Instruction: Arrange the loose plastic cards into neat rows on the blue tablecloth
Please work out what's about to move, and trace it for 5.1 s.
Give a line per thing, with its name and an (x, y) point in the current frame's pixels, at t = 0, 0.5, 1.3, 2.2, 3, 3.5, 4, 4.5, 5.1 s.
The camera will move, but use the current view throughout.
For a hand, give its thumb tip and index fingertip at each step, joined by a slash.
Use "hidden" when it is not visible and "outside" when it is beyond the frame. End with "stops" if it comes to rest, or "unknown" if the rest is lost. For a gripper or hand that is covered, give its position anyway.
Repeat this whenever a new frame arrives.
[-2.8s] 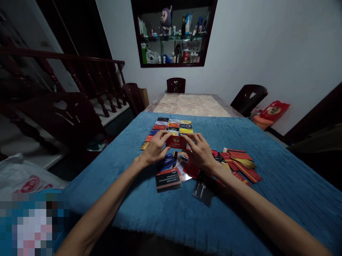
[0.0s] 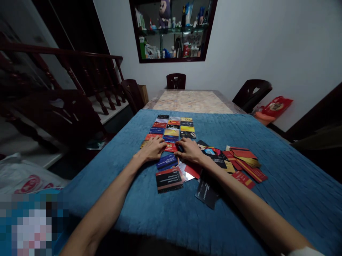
blue card: (167, 162) (167, 162) (166, 163) (166, 164) (166, 153) (166, 152) (163, 148) (165, 146) (166, 141)
left hand: (164, 149)/(167, 148) (164, 149)/(165, 149) (165, 167)/(163, 163) (165, 169)/(164, 162) (161, 152)/(162, 154) (158, 153)/(163, 153) (155, 147)/(160, 146) (158, 146)/(163, 141) (156, 145)/(162, 133)
right hand: (174, 152)/(175, 144) (173, 152)/(175, 146) (170, 162)/(167, 156) (171, 167)/(169, 161) (172, 151)/(168, 151) (174, 151)/(166, 145) (172, 152)/(166, 143) (173, 149)/(169, 141) (174, 146)/(171, 134)

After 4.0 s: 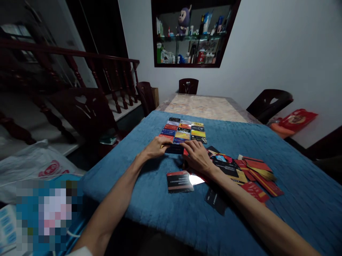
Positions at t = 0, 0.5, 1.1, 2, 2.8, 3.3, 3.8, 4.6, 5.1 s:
blue card: (175, 149) (178, 146) (179, 141) (170, 129) stops
left hand: (167, 146)/(172, 146) (170, 146)/(176, 141) (169, 145)/(175, 134) (163, 131)/(168, 125) (163, 133)/(166, 132) (162, 133)/(166, 133) (162, 133)/(165, 134) (165, 131)/(168, 130) (177, 136)/(179, 136)
right hand: (183, 154)/(178, 144) (185, 150)/(181, 142) (186, 147)/(184, 136) (175, 134)/(175, 127) (174, 136)/(174, 131) (173, 136)/(172, 131) (173, 136)/(172, 132) (179, 136)/(177, 133) (195, 146)/(192, 144)

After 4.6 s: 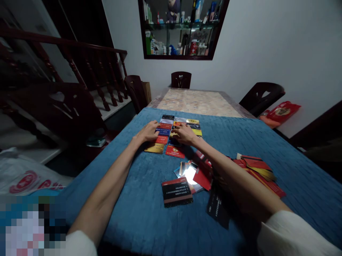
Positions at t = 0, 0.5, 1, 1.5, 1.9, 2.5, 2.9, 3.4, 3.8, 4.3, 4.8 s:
red card with gold emblem: (203, 179) (203, 179) (203, 179) (203, 179) (203, 176) (197, 172) (197, 166) (194, 162) (193, 162) (192, 159) (189, 152)
left hand: (158, 131)/(161, 130) (171, 138)/(174, 137) (201, 171)/(199, 165) (212, 189)/(203, 172) (210, 186)/(200, 170) (196, 182)/(193, 174) (190, 172)/(189, 175) (184, 161)/(188, 165) (182, 163)/(189, 164) (178, 160)/(187, 159) (177, 151)/(186, 146)
right hand: (174, 136)/(171, 133) (192, 147)/(189, 145) (206, 165)/(201, 163) (207, 167)/(199, 166) (205, 167)/(197, 164) (204, 172)/(198, 169) (205, 167)/(199, 169) (203, 163)/(197, 164) (203, 164)/(195, 160) (200, 163)/(195, 151) (199, 156)/(193, 146)

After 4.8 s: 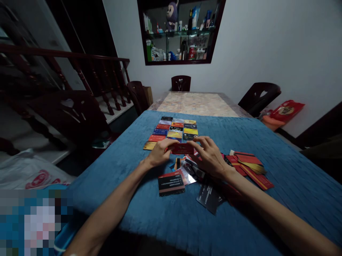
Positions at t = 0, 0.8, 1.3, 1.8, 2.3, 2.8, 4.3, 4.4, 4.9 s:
red card with gold emblem: (183, 149) (174, 144) (172, 148) stops
black card with white text: (171, 184) (171, 184) (171, 184) (171, 184) (171, 184) (171, 184) (170, 180) (171, 177) (175, 174)
left hand: (172, 148)/(180, 143) (167, 149)/(171, 138) (166, 152)/(170, 145) (165, 153)/(170, 147) (166, 152)/(170, 147) (167, 151)/(170, 150) (169, 157)/(170, 158) (171, 161)/(170, 162) (172, 183)/(174, 171)
right hand: (191, 152)/(185, 142) (179, 150)/(179, 140) (176, 154)/(178, 146) (176, 155)/(178, 150) (176, 155)/(178, 151) (176, 154)/(178, 152) (179, 191)/(173, 179) (179, 188)/(173, 178) (180, 184)/(177, 174)

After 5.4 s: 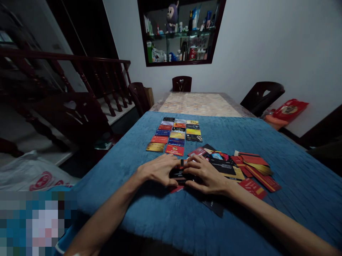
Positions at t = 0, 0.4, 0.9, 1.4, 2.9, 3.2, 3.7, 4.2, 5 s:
black card with white text: (179, 176) (179, 176) (180, 171) (179, 162) (182, 158) (183, 157) (184, 156) (183, 153) (175, 133)
left hand: (178, 184)/(179, 172) (176, 181)/(177, 175) (175, 174)/(176, 173) (168, 165)/(175, 166) (172, 156)/(179, 152) (173, 155)/(179, 151) (174, 161)/(182, 149) (175, 159)/(181, 145) (166, 139)/(172, 128)
right hand: (185, 183)/(182, 177) (185, 182)/(182, 175) (186, 173)/(183, 170) (190, 166)/(182, 161) (191, 162)/(187, 152) (192, 162)/(187, 150) (192, 161)/(189, 148) (192, 160)/(188, 145) (181, 139)/(177, 128)

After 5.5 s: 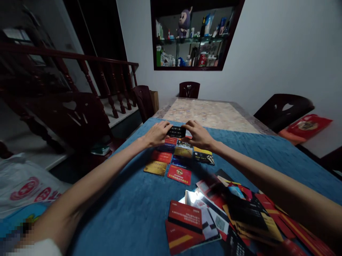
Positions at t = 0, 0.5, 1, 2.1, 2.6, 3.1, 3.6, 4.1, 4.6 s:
left hand: (167, 136)/(173, 128) (168, 131)/(172, 125) (169, 130)/(174, 127) (168, 130)/(172, 127) (174, 139)/(178, 139) (191, 175)/(199, 175) (184, 190)/(192, 193) (181, 202)/(186, 206) (186, 219)/(186, 218)
right hand: (182, 138)/(180, 129) (180, 131)/(177, 125) (180, 131)/(177, 127) (182, 131)/(178, 128) (189, 136)/(186, 136) (201, 170)/(198, 170) (196, 232)/(193, 216) (198, 242)/(191, 220) (203, 237)/(199, 226)

